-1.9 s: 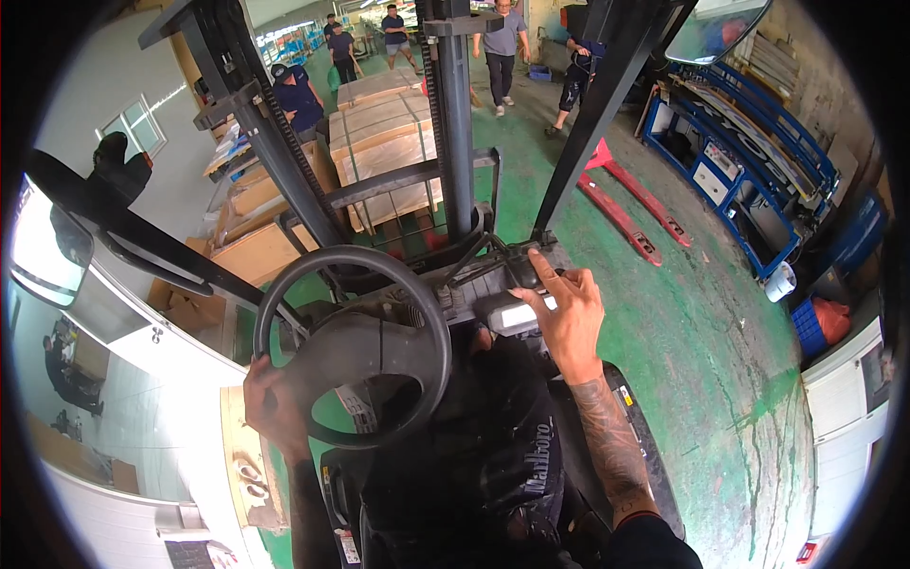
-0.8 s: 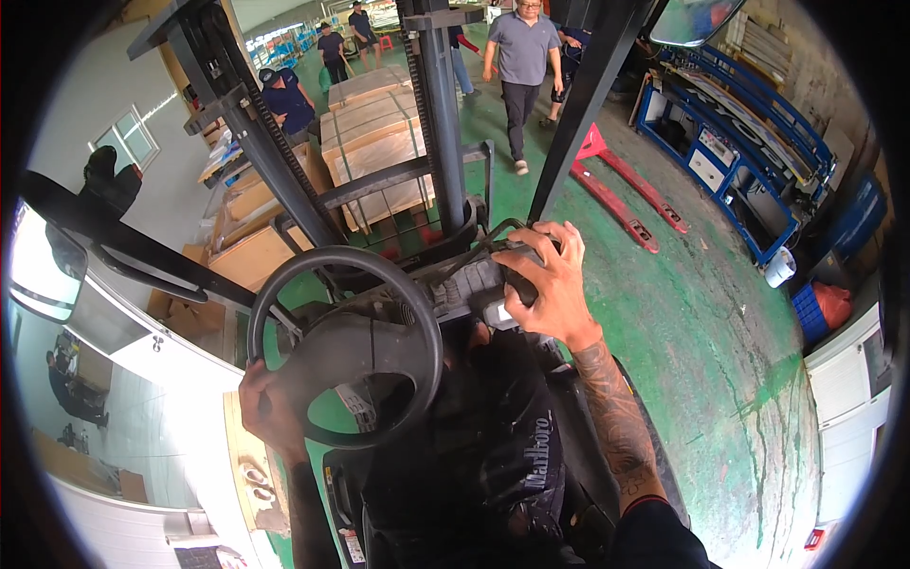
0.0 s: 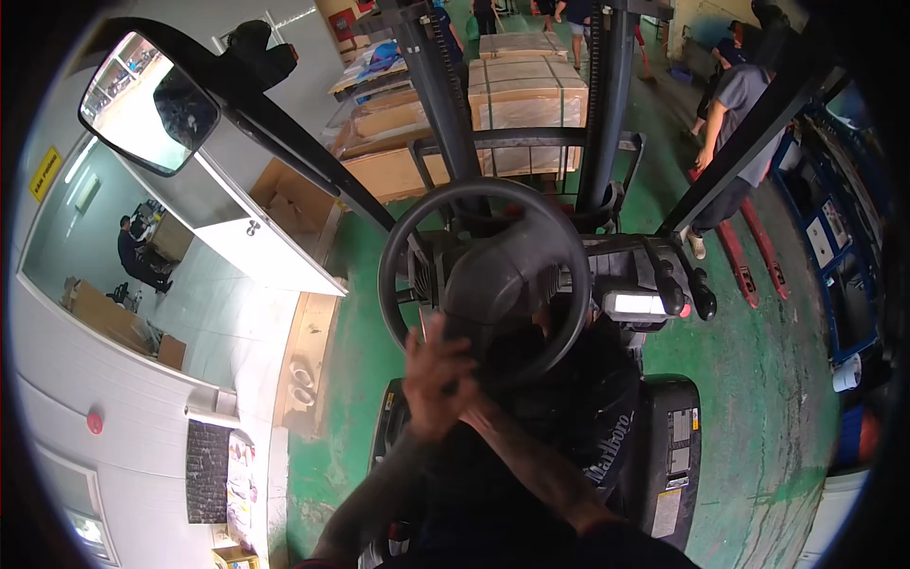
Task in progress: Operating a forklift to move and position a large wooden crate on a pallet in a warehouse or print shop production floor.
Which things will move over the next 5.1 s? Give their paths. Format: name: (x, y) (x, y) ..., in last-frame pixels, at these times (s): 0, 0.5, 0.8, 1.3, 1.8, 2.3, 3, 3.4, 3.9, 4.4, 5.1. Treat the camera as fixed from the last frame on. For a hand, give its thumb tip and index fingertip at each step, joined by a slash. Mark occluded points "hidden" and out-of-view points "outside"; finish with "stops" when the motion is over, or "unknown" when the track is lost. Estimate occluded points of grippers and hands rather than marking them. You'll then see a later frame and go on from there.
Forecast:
black forklift steering wheel: (485, 282) (496, 268) (496, 274) (496, 278) (501, 278) (497, 274) (515, 275) (512, 266) (495, 257) stops
black-knobbed forklift lift lever: (671, 297) (671, 297) (671, 297) (671, 297) (666, 270) (671, 269) (669, 272) (665, 290) (660, 298) (657, 294) (658, 308)
black-knobbed forklift tilt lever: (704, 300) (704, 300) (704, 300) (718, 277) (704, 260) (705, 258) hidden hidden (695, 267) (685, 259) (685, 260)
left hand: (459, 373)/(463, 366) (590, 271)/(596, 272) (431, 208)/(435, 196) (403, 273)/(409, 267) (489, 177)/(493, 175) (437, 335)/(442, 327) (500, 171)/(510, 165) (479, 173)/(485, 163) (475, 349)/(484, 348) stops
right hand: (450, 382)/(440, 381) (524, 360)/(518, 354) (673, 310)/(692, 288) (674, 296)/(697, 270) (665, 285)/(686, 257) (667, 282)/(689, 256) (668, 286)/(689, 257) (660, 296)/(682, 271) (656, 297)/(674, 276) (650, 287)/(665, 267) (652, 297)/(663, 277)

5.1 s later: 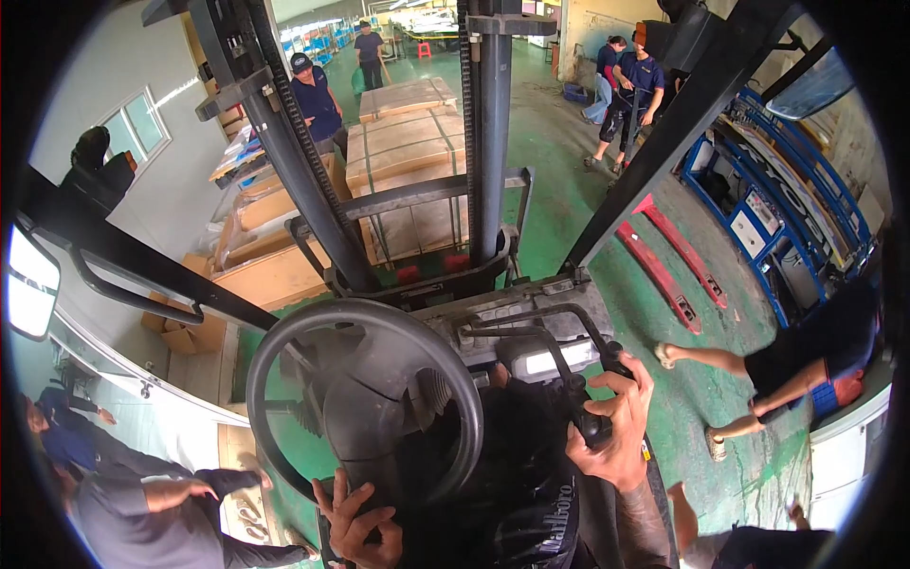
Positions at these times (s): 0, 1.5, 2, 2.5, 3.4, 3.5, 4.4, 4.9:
black forklift steering wheel: (365, 407) (347, 516) (355, 392) (361, 377) (356, 378) (356, 378) (358, 389) (360, 428)
black-knobbed forklift lift lever: (589, 422) hidden (575, 366) (570, 346) (567, 346) (567, 346) (571, 355) (582, 394)
left hand: (375, 522)/(385, 516) outside (404, 502)/(409, 496) (383, 484)/(393, 481) (380, 486)/(387, 482) (377, 486)/(385, 482) (374, 499)/(380, 494) (386, 534)/(394, 530)
right hand: (579, 427)/(591, 409) (291, 457)/(267, 447) (480, 453)/(475, 442) (565, 364)/(582, 330) (560, 367)/(579, 329) (560, 367)/(580, 329) (564, 375)/(582, 336) (573, 423)/(596, 382)

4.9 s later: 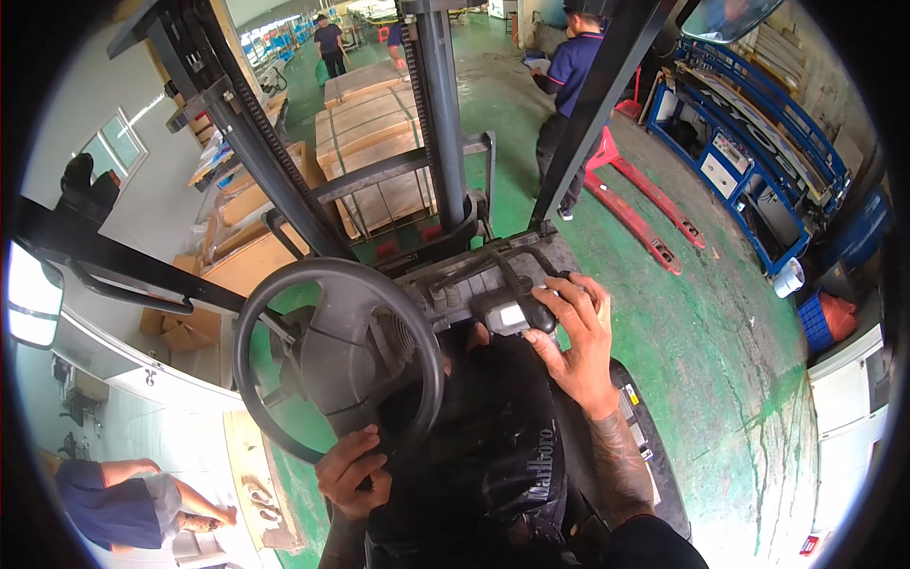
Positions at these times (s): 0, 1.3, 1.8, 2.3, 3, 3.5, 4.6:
black forklift steering wheel: (338, 363) (338, 373) (343, 401) (365, 463) (372, 469) stops
black-knobbed forklift lift lever: (537, 314) hidden (554, 347) (589, 446) (589, 450) (585, 433) (587, 441)
left hand: (371, 465)/(378, 459) (349, 472)/(348, 467) (354, 498)/(355, 494) (412, 549)/(424, 543) (451, 516)/(460, 513) (447, 523)/(456, 521) (449, 524)/(460, 521)

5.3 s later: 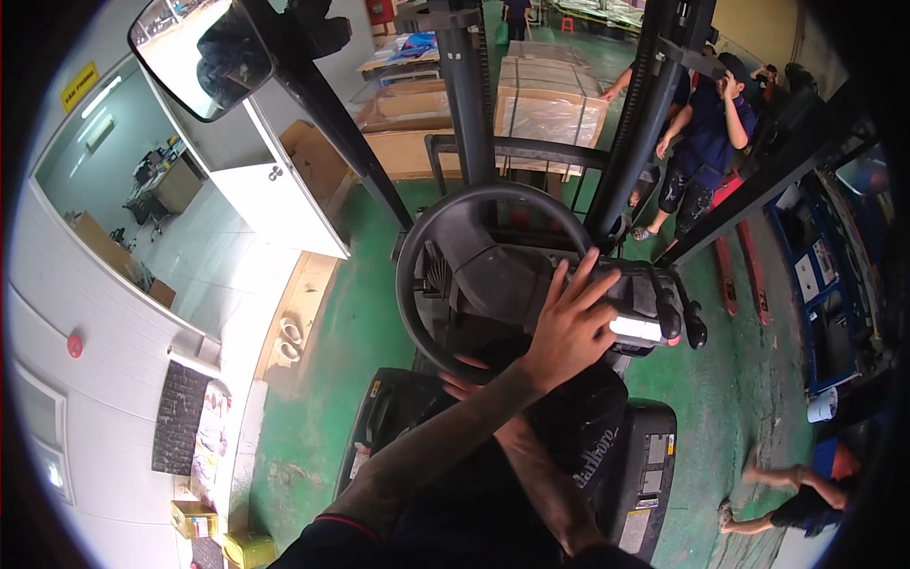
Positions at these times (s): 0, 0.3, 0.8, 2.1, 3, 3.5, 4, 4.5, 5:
black forklift steering wheel: (498, 282) (489, 288) (490, 278) (480, 333) (476, 419) (481, 448) (473, 476) (466, 517) (459, 551)
black-knobbed forklift lift lever: (670, 323) (670, 323) (670, 323) (666, 384) (665, 463) (667, 492) (663, 506) (653, 545) outside
black-knobbed forklift tilt lever: (695, 330) (695, 330) (695, 330) (695, 383) (693, 460) (695, 487) (691, 496) (682, 535) (673, 567)
left hand: (606, 323)/(606, 322) (585, 243)/(585, 242) (496, 182)/(498, 178) (407, 375)/(419, 363) (461, 318)/(464, 305) (394, 432)/(394, 416) (404, 469)/(403, 459) (405, 527)/(410, 524) (401, 555)/(404, 555)
right hand: (498, 376)/(462, 357) (433, 300)/(415, 279) (457, 368)/(450, 351) (650, 392)/(674, 366) (654, 458)/(678, 432) (658, 481)/(683, 453) (666, 490)/(689, 467) (656, 526)/(681, 501) (647, 554)/(675, 530)

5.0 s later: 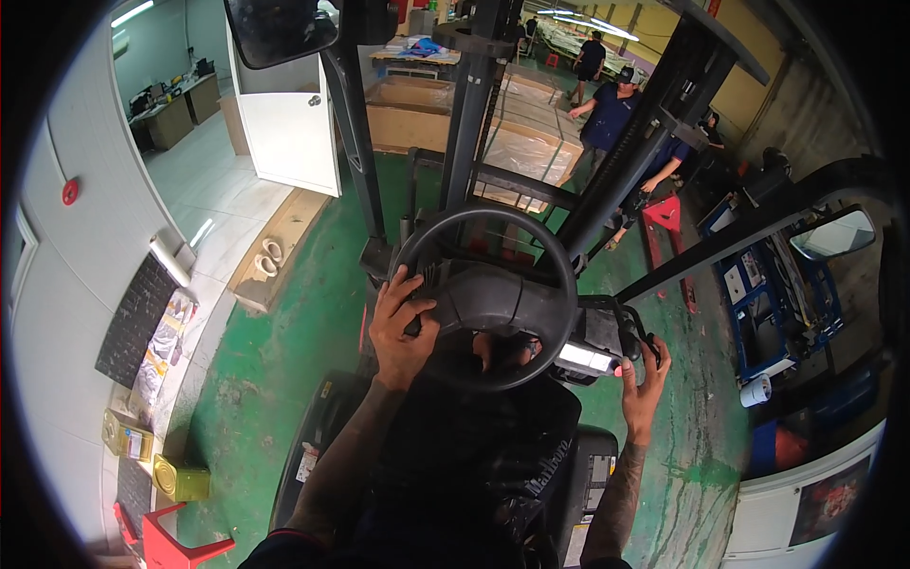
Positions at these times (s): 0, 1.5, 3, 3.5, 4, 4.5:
black forklift steering wheel: (483, 296) (460, 409) (426, 562) outside (414, 562) (411, 566)
black-knobbed forklift lift lever: (631, 347) (621, 455) hidden (581, 567) outside outside
black-knobbed forklift tilt lever: (653, 349) (646, 447) hidden hidden hidden hidden
large strapped wooden crate: (529, 154) (527, 199) (511, 284) (468, 289) (537, 294) (544, 297)
left hand: (424, 315)/(431, 308) (385, 427)/(396, 422) (389, 557)/(384, 555) (340, 562)/(342, 563) (350, 568)/outside outside
right hand: (625, 361)/(642, 344) (614, 461)/(633, 449) outside/(629, 560) outside/(594, 560) outside outside

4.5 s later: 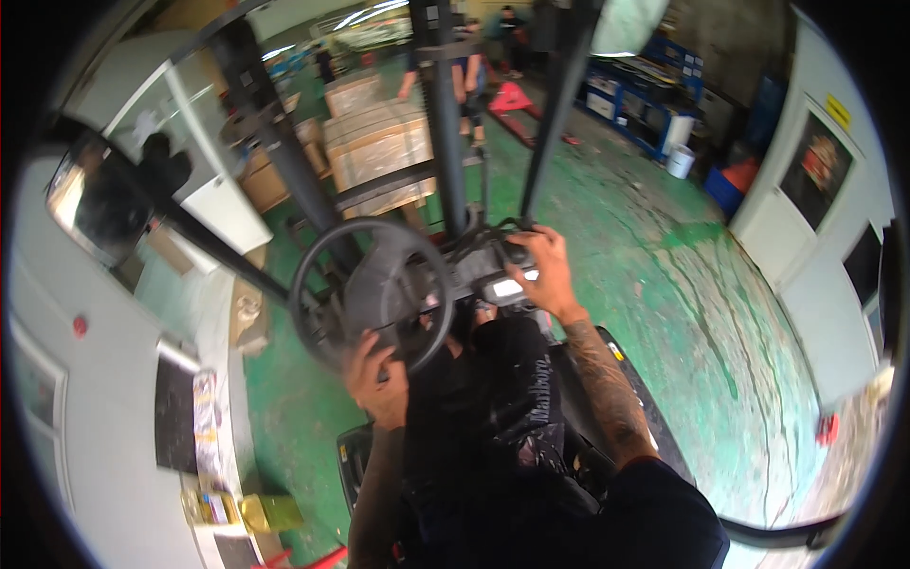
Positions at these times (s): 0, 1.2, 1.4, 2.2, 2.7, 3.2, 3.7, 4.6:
black forklift steering wheel: (373, 302) (539, 559) outside outside outside outside (528, 568) outside
black-knobbed forklift lift lever: (518, 255) (694, 476) (685, 483) (683, 475) (682, 479) (675, 486) (678, 470) (678, 498)
black-knobbed forklift tilt lever: hidden hidden (709, 469) hidden hidden (696, 474) (696, 478) (697, 486)
large strapped wooden crate: (380, 156) (564, 447) (521, 476) (513, 497) (513, 499) (462, 524) (557, 472) (473, 502)
left hand: (385, 362)/(389, 353) (635, 493)/(634, 487) outside outside outside outside outside (517, 539)/(512, 530)
right hand: (514, 270)/(514, 240) (682, 487)/(700, 470) (673, 492)/(690, 479) (671, 487)/(686, 471) (670, 489)/(685, 471) (667, 496)/(682, 482) (667, 484)/(683, 463) (670, 506)/(686, 494)

